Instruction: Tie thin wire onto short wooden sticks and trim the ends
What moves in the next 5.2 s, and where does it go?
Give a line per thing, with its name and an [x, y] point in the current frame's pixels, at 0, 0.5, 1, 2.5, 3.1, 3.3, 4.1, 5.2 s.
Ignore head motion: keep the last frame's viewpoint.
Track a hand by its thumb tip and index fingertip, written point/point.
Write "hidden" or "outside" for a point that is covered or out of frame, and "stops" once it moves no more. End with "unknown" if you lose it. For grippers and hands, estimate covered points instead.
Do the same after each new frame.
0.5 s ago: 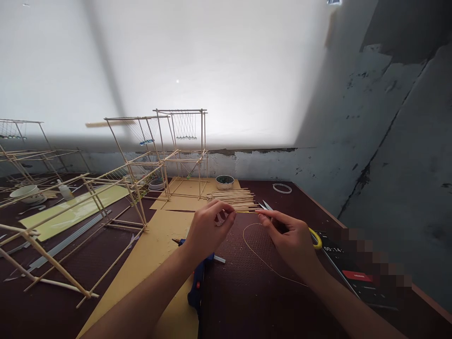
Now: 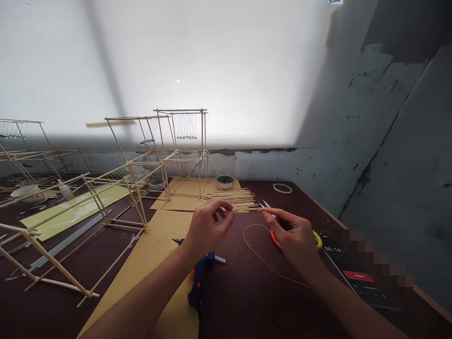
left hand: [234, 212]/[234, 212] [240, 220]/[242, 219] [237, 218]/[237, 220] [210, 190]/[209, 193] [248, 145]/[247, 147] [241, 167]/[242, 169] [229, 199]/[227, 201] [233, 217]/[234, 224]
right hand: [264, 213]/[260, 212] [255, 219]/[250, 217] [254, 223]/[249, 218] [249, 234]/[245, 239] [250, 248]/[248, 257] [251, 248]/[249, 255] [249, 239]/[247, 247] [242, 240]/[238, 246]

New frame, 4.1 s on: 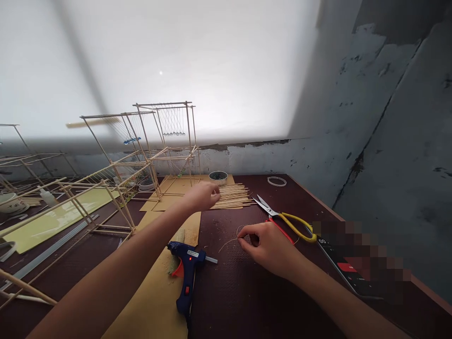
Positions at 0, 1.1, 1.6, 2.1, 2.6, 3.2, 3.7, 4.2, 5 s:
long thin gold wire: [238, 237] [232, 239] [232, 237] [232, 238] [243, 248] [243, 253] [244, 255] [247, 258] [246, 259]
left hand: [220, 197]/[219, 198] [221, 216]/[223, 223] [228, 220]/[227, 219] [227, 218]/[228, 224] [227, 220]/[228, 221] [229, 222]/[228, 227] [234, 226]/[235, 229] stops
right hand: [240, 238]/[239, 246] [232, 240]/[229, 246] [232, 235]/[228, 241] [230, 237]/[227, 243] [249, 225]/[253, 237] [237, 225]/[234, 218] [231, 230]/[231, 230] [231, 231]/[232, 234] [231, 233]/[232, 235]

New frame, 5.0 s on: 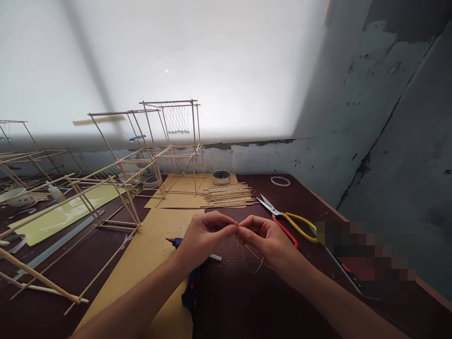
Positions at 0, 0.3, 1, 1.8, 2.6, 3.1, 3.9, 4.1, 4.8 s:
long thin gold wire: [251, 256] [253, 256] [238, 231] [226, 204] [231, 197] [242, 208] [211, 273] [214, 278] [218, 279]
left hand: [240, 227]/[240, 229] [239, 226]/[240, 232] [200, 198]/[204, 200] [166, 184]/[169, 186] [168, 187]/[167, 180] [251, 212]/[255, 224] [239, 194]/[229, 211] [241, 207]/[222, 217] [241, 223]/[225, 231]
right hand: [236, 230]/[237, 233] [236, 232]/[236, 233] [239, 231]/[241, 245] [253, 209]/[250, 215] [264, 201]/[262, 206] [240, 205]/[240, 213] [242, 194]/[242, 198] [242, 204]/[242, 210] [247, 220]/[245, 223]

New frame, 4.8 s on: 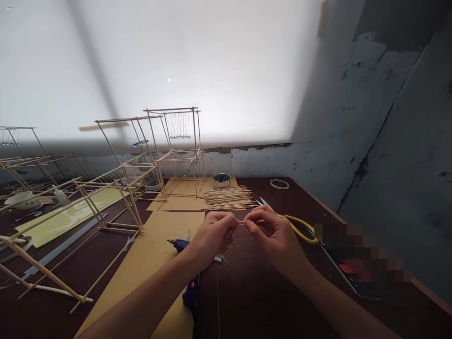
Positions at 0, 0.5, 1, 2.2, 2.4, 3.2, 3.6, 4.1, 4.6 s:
red and yellow scissors: [282, 220] [281, 222] [281, 221] [247, 238] stops
long thin gold wire: [218, 278] [216, 279] [214, 281] [204, 282] [203, 282] [210, 280] stops
left hand: [240, 224]/[225, 232] [236, 219]/[219, 227] [235, 218]/[220, 227] [204, 192]/[196, 207] [202, 191]/[195, 206] [225, 208]/[217, 224] [225, 209]/[220, 227] [224, 208]/[216, 224] [225, 213]/[214, 228]
right hand: [245, 221]/[243, 225] [277, 224]/[283, 224] [274, 219]/[281, 217] [251, 224]/[245, 261] [248, 225]/[244, 263] [268, 219]/[241, 266] [270, 217]/[246, 267] [269, 217]/[246, 265] [266, 218]/[239, 263]

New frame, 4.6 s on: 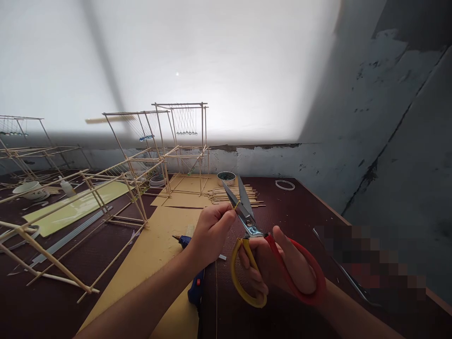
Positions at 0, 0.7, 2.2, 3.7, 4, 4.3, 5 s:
left hand: [234, 212]/[222, 226] [236, 211]/[227, 227] [236, 216]/[227, 226] [237, 218]/[229, 228] [236, 218]/[229, 229] [236, 218]/[229, 229] [241, 223]/[232, 233]
right hand: [277, 219]/[249, 263] [277, 218]/[251, 265] [269, 224]/[253, 267] [269, 222]/[251, 267] [270, 223]/[247, 266] [270, 223]/[250, 266] [275, 220]/[255, 260]

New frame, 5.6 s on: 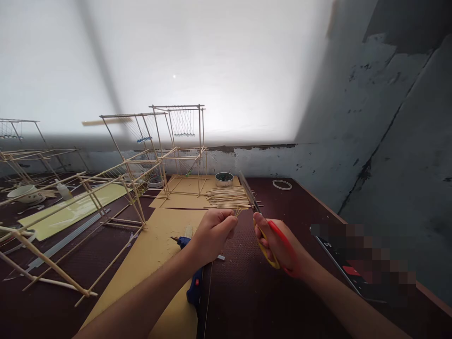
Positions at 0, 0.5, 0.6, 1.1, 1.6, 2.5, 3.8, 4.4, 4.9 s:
red and yellow scissors: [263, 226] [278, 228] [278, 231] [277, 238] stops
long thin gold wire: [210, 282] [210, 282] [210, 283] [213, 285] [249, 274] [219, 283] [220, 278] stops
short piece of gold wire: hidden hidden hidden [248, 224] [268, 219] [248, 222] [305, 202] [283, 210] [281, 211]
left hand: [236, 221]/[227, 231] [235, 220]/[226, 231] [236, 220]/[227, 232] [248, 228]/[238, 241] [244, 216]/[242, 232] [253, 225]/[250, 241] [224, 191]/[222, 199] [227, 191]/[224, 191] [242, 179]/[232, 187]
right hand: [253, 213]/[260, 236] [277, 235]/[274, 230] [282, 241]/[273, 230] [250, 226]/[241, 224] [273, 202]/[273, 212] [248, 221]/[245, 224] [326, 188]/[328, 194] [293, 194]/[294, 199] [289, 195]/[290, 201]

